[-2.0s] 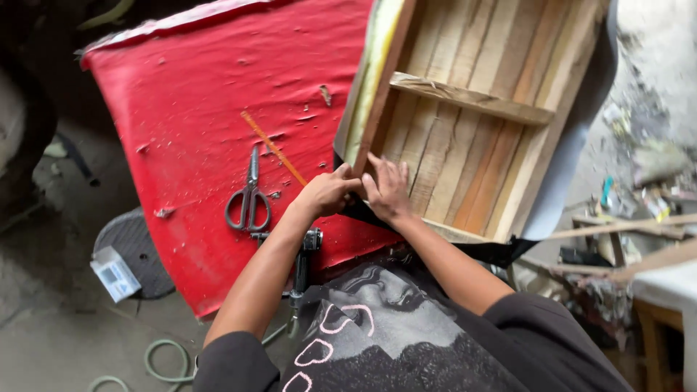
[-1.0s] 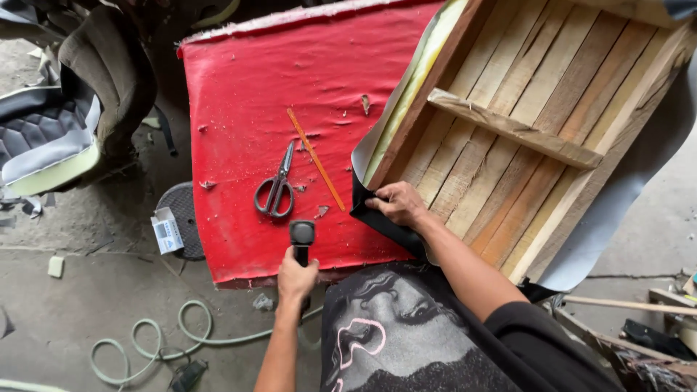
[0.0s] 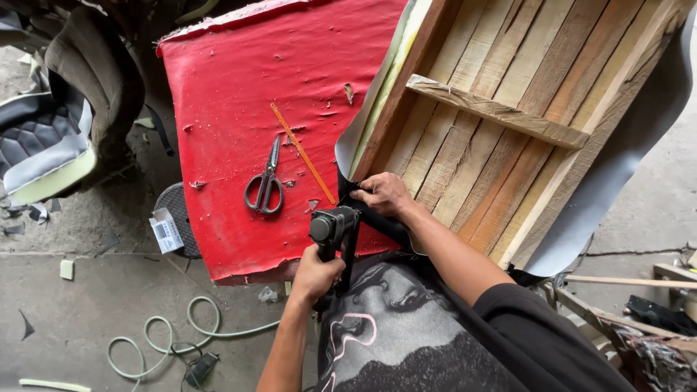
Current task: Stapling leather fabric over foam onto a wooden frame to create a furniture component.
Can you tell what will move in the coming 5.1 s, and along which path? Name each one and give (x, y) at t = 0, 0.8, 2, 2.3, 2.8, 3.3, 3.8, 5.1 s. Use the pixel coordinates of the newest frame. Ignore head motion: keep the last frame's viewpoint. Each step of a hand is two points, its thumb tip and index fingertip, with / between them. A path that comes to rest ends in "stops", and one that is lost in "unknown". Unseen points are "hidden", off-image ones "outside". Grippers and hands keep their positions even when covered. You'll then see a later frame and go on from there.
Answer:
wooden frame with foam and black leather cover: (501, 114) (465, 128) (462, 129) (458, 128) (466, 127) (474, 118) (496, 124) (496, 134)
black pneumatic staple gun: (334, 240) (295, 237) (272, 238) (272, 238) (272, 238) (272, 238) (293, 239) (344, 249)
left hand: (342, 267)/(347, 257) (313, 256)/(299, 232) (391, 184)/(385, 185) (393, 183)/(388, 181) (387, 187)/(378, 181) (310, 185)/(302, 172) (308, 259)/(294, 232) (350, 268)/(355, 261)
right hand: (354, 193)/(372, 198) (373, 203)/(399, 194) (391, 195)/(405, 217) (381, 197)/(404, 214) (366, 222)/(402, 217) (406, 194)/(421, 212) (385, 175)/(392, 193) (361, 188)/(374, 207)

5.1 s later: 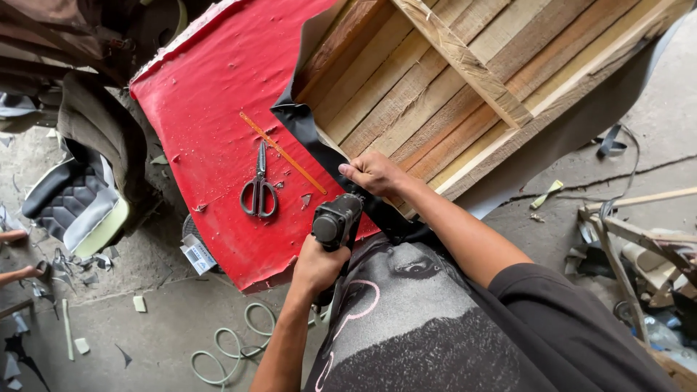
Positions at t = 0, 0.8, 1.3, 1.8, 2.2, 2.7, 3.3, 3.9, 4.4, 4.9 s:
wooden frame with foam and black leather cover: (468, 71) (480, 68) (478, 75) (479, 70) (456, 71) (448, 67) (463, 65) (466, 66) (465, 65) (452, 68)
black pneumatic staple gun: (337, 234) (346, 246) (361, 257) (334, 270) (324, 251) (323, 252) (304, 236) (319, 224) (346, 240) (276, 248)
left hand: (344, 252)/(349, 243) (353, 264)/(354, 265) (367, 278)/(368, 277) (340, 287)/(336, 287) (329, 268)/(320, 255) (330, 266)/(318, 252) (319, 256)/(318, 261) (335, 247)/(339, 238) (353, 262)/(354, 260) (290, 261)/(267, 244)
right hand: (343, 169)/(361, 184) (383, 199)/(391, 198) (380, 201)/(387, 201) (406, 211)/(416, 209) (331, 184)/(359, 176) (335, 165)/(362, 167) (335, 165)/(358, 171) (332, 166)/(354, 173) (331, 165)/(354, 172) (335, 161)/(348, 158)

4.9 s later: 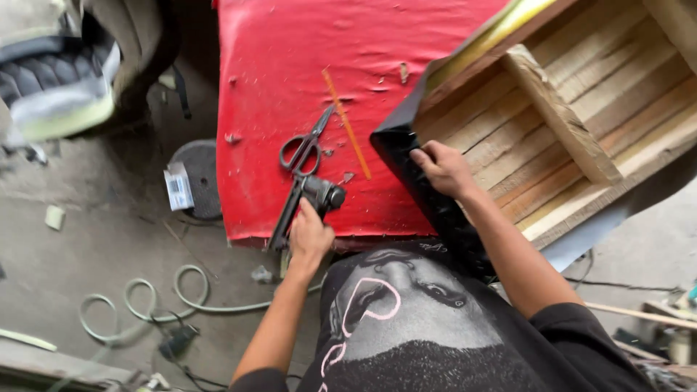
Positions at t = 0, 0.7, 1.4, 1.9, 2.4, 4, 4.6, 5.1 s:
wooden frame with foam and black leather cover: (555, 120) (540, 129) (530, 156) (534, 153) (560, 141) (512, 167) (561, 126) (533, 155)
left hand: (320, 227)/(302, 201) (391, 207)/(386, 194) (363, 147)/(354, 137) (404, 162)/(386, 136) (428, 181)/(410, 173) (399, 230)/(392, 229) (386, 149)/(366, 109) (357, 150)/(351, 143)
right hand: (413, 152)/(419, 156) (419, 175)/(439, 184) (536, 277)/(565, 281) (592, 269)/(627, 259) (689, 201)/outside (682, 56)/(678, 60) (439, 179)/(454, 153) (440, 208)/(432, 187)

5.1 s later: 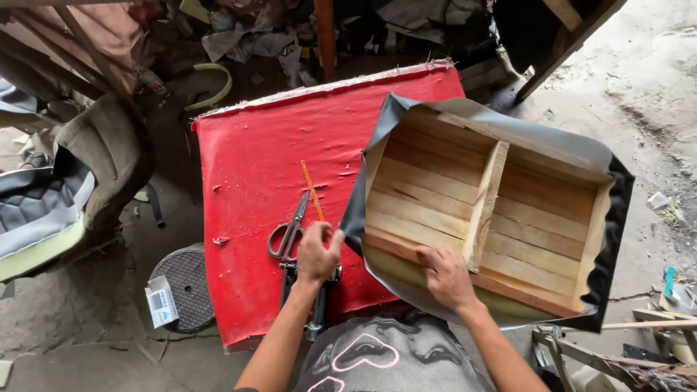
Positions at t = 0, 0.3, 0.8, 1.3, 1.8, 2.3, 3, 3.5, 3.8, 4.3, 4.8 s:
wooden frame with foam and black leather cover: (487, 209) (484, 216) (479, 218) (466, 214) (466, 214) (468, 218) (500, 221) stops
black pneumatic staple gun: (305, 292) (305, 292) (305, 292) (305, 292) (305, 292) (299, 281) (344, 296) (351, 310) (354, 324) (364, 321) (373, 329)
left hand: (341, 234)/(334, 229) (349, 245)/(354, 229) (360, 226)/(375, 219) (380, 239)/(375, 232) (385, 235)/(379, 228) (318, 306)/(304, 270) (352, 315)/(356, 323) (369, 332)/(374, 329) (367, 344)/(374, 354) (378, 338)/(380, 349) (383, 345)/(385, 355)
right hand: (425, 269)/(413, 252) (458, 306)/(447, 287) (350, 258)/(374, 257) (377, 265)/(394, 278) (377, 257)/(397, 276) (376, 262)/(395, 281) (382, 266)/(393, 284) (390, 272)/(401, 285) (393, 297)/(400, 297) stops

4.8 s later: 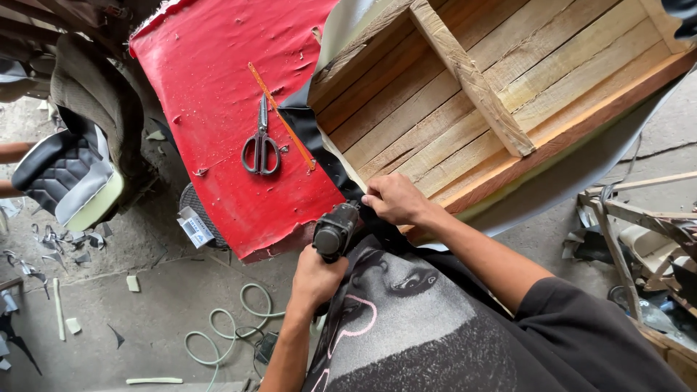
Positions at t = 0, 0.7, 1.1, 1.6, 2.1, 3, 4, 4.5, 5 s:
wooden frame with foam and black leather cover: (474, 85) (476, 85) (477, 83) (472, 86) (472, 87) (458, 78) (454, 85) (456, 17) (445, 29)
black pneumatic staple gun: (335, 240) (354, 264) (332, 274) (272, 220) (278, 178) (264, 213) (271, 198) stops
left hand: (337, 257)/(335, 268) (348, 288)/(347, 286) (330, 293)/(329, 292) (286, 239)/(282, 248) (289, 196)/(293, 195) (275, 236)/(267, 217) (332, 163)/(305, 134) (327, 122)/(300, 129) (377, 144)/(382, 150)
right hand: (363, 200)/(372, 201) (382, 219)/(397, 220) (394, 226)/(408, 227) (323, 156)/(333, 155) (324, 149)/(330, 152) (308, 62)/(310, 68) (493, 189)/(494, 184) outside (390, 68)/(434, 29)

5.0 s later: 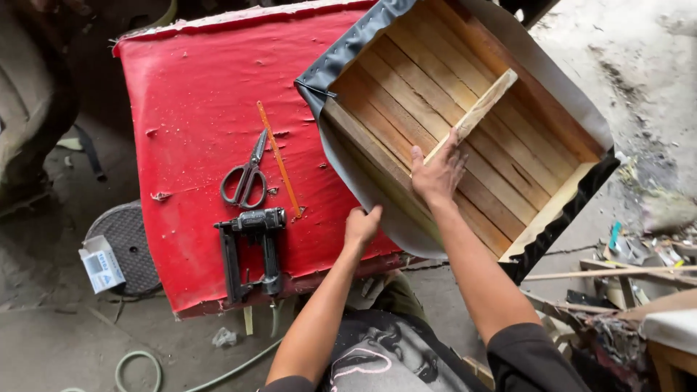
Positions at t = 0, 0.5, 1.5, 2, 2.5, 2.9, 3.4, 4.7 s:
wooden frame with foam and black leather cover: (463, 131) (458, 128) (470, 124) (461, 135) (474, 139) (477, 156) (490, 128) (444, 157)
left hand: (383, 209)/(380, 215) (365, 209)/(366, 225) (395, 190)/(388, 213) (398, 184)/(382, 189) (421, 182)/(408, 157) (440, 156)/(427, 156) (482, 115)/(461, 114) (368, 195)/(359, 188)
right hand: (415, 148)/(455, 129) (431, 155)/(451, 124) (417, 156)/(426, 140) (404, 212)/(422, 194) (414, 192)/(430, 204) (462, 188)/(471, 213) (486, 141)/(498, 172) (377, 209)/(388, 220)

